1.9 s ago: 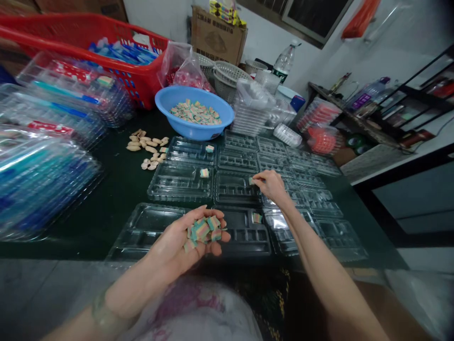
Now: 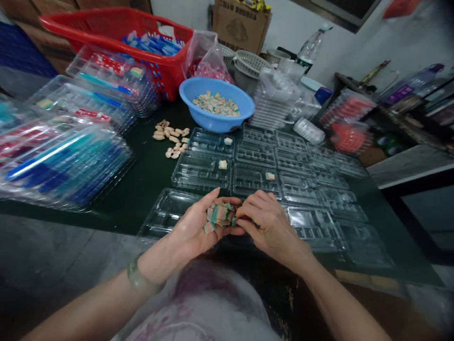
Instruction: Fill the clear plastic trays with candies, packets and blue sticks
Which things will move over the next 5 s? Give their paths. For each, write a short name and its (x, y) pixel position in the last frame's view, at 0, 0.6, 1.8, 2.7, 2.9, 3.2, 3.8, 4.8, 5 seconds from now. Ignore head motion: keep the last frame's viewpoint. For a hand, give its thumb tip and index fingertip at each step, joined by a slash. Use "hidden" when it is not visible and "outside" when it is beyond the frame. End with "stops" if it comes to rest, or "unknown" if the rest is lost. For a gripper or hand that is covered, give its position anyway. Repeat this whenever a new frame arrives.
handful of green and orange packets: (221, 216) (226, 222) (222, 228) (225, 229) (224, 231) (224, 232) (224, 231) (225, 229) (228, 228)
left hand: (221, 192)/(239, 200) (227, 196)/(244, 206) (227, 195)/(238, 212) (225, 194)/(244, 215) (226, 195)/(247, 221) (225, 196)/(246, 221) (225, 196)/(242, 216) (229, 198)/(240, 213) (228, 197)/(246, 213)
right hand: (241, 217)/(240, 221) (247, 224)/(242, 222) (235, 225)/(227, 222) (245, 228)/(242, 235) (245, 226)/(241, 233) (240, 227)/(232, 227) (241, 227)/(237, 231) (240, 225)/(235, 229) (247, 223)/(242, 226)

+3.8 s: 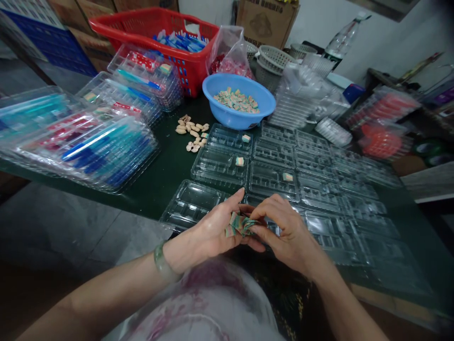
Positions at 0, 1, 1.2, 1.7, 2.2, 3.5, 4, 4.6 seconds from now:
handful of green and orange packets: (240, 225) (241, 224) (244, 223) (242, 225) (240, 223) (238, 214) (235, 211) (235, 211)
left hand: (242, 191)/(259, 213) (246, 193)/(257, 209) (246, 193)/(263, 211) (246, 192)/(264, 209) (243, 191)/(256, 207) (250, 199)/(255, 204) (250, 199)/(249, 204) (249, 199)/(246, 205)
right hand: (257, 224)/(254, 227) (257, 221)/(252, 225) (265, 220)/(260, 223) (258, 227)/(255, 233) (254, 224)/(242, 214) (260, 209)/(254, 204) (261, 207)/(261, 207) (264, 205)/(266, 202)

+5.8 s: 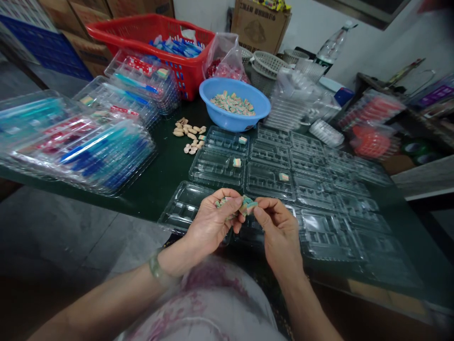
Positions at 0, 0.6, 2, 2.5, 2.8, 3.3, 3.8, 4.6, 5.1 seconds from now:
handful of green and orange packets: (226, 206) (225, 205) (230, 207) (230, 206) (226, 195) (214, 182) (214, 183) (216, 188) (215, 190)
small stack of striped packets: (248, 205) (249, 205) (250, 216) (253, 209) (286, 172) (287, 144) (280, 148) stops
left hand: (243, 198)/(240, 199) (246, 200)/(243, 199) (252, 204)/(247, 206) (253, 203)/(250, 205) (243, 191)/(243, 197) (231, 177)/(228, 187) (231, 178)/(230, 189) (233, 184)/(232, 195) (232, 187)/(231, 193)
right hand: (259, 209)/(259, 209) (256, 214)/(255, 210) (257, 222)/(262, 217) (258, 216)/(255, 213) (289, 176)/(286, 175) (290, 144)/(288, 144) (285, 147)/(279, 149) (285, 149)/(284, 153) (282, 147)/(281, 149)

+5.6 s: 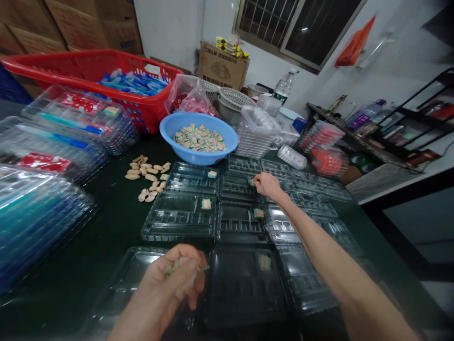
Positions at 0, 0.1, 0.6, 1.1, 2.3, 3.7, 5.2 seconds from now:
handful of green and orange packets: (178, 268) (178, 269) (177, 271) (175, 270) (181, 271) (183, 289) (188, 299)
left hand: (200, 257)/(201, 267) (200, 256)/(201, 266) (201, 258)/(201, 268) (199, 258)/(198, 267) (189, 248)/(192, 250) (188, 252)/(207, 254) (191, 255)/(208, 268)
right hand: (255, 181)/(255, 184) (255, 181)/(254, 183) (255, 181)/(253, 179) (257, 181)/(252, 181) (257, 182)/(256, 179) (213, 249)/(209, 253) (209, 272)/(203, 278)

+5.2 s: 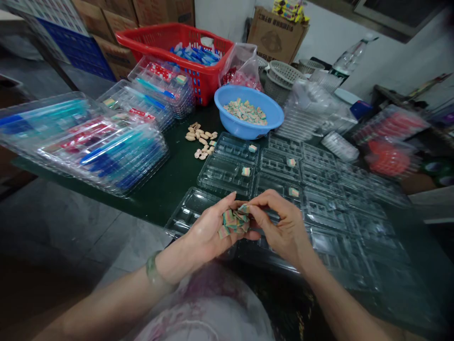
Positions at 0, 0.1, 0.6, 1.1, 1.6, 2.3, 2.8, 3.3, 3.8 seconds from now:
handful of green and orange packets: (235, 223) (236, 222) (236, 222) (236, 224) (240, 223) (242, 222) (243, 222) (243, 225) (243, 229)
small stack of striped packets: (244, 208) (250, 201) (243, 209) (246, 210) (249, 208) (253, 208) (256, 207) (252, 213) (251, 213)
left hand: (237, 196)/(251, 207) (239, 197)/(253, 207) (240, 199)/(252, 207) (244, 206)/(255, 210) (247, 204)/(259, 208) (247, 201)/(258, 207) (247, 201)/(258, 209) (248, 202)/(262, 211) (250, 206)/(262, 215)
right hand: (254, 208)/(248, 211) (259, 202)/(255, 207) (252, 212)/(245, 215) (254, 214)/(246, 214) (254, 216)/(250, 213) (256, 223)/(253, 229) (265, 213)/(262, 216) (254, 222)/(255, 217) (259, 217)/(253, 215)

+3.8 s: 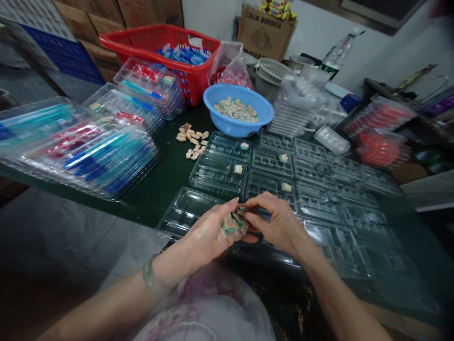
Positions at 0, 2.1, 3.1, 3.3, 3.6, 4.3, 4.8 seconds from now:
handful of green and orange packets: (233, 225) hidden hidden hidden (206, 195) (215, 217) (220, 218)
small stack of striped packets: (242, 209) (286, 135) (286, 138) (284, 138) (283, 139) (278, 141) (278, 141)
right hand: (250, 213)/(243, 212) (286, 136)/(287, 138) (284, 141)/(285, 141) (287, 141)/(285, 139) (276, 143)/(271, 137) (235, 213)/(229, 215) (240, 204)/(235, 207)

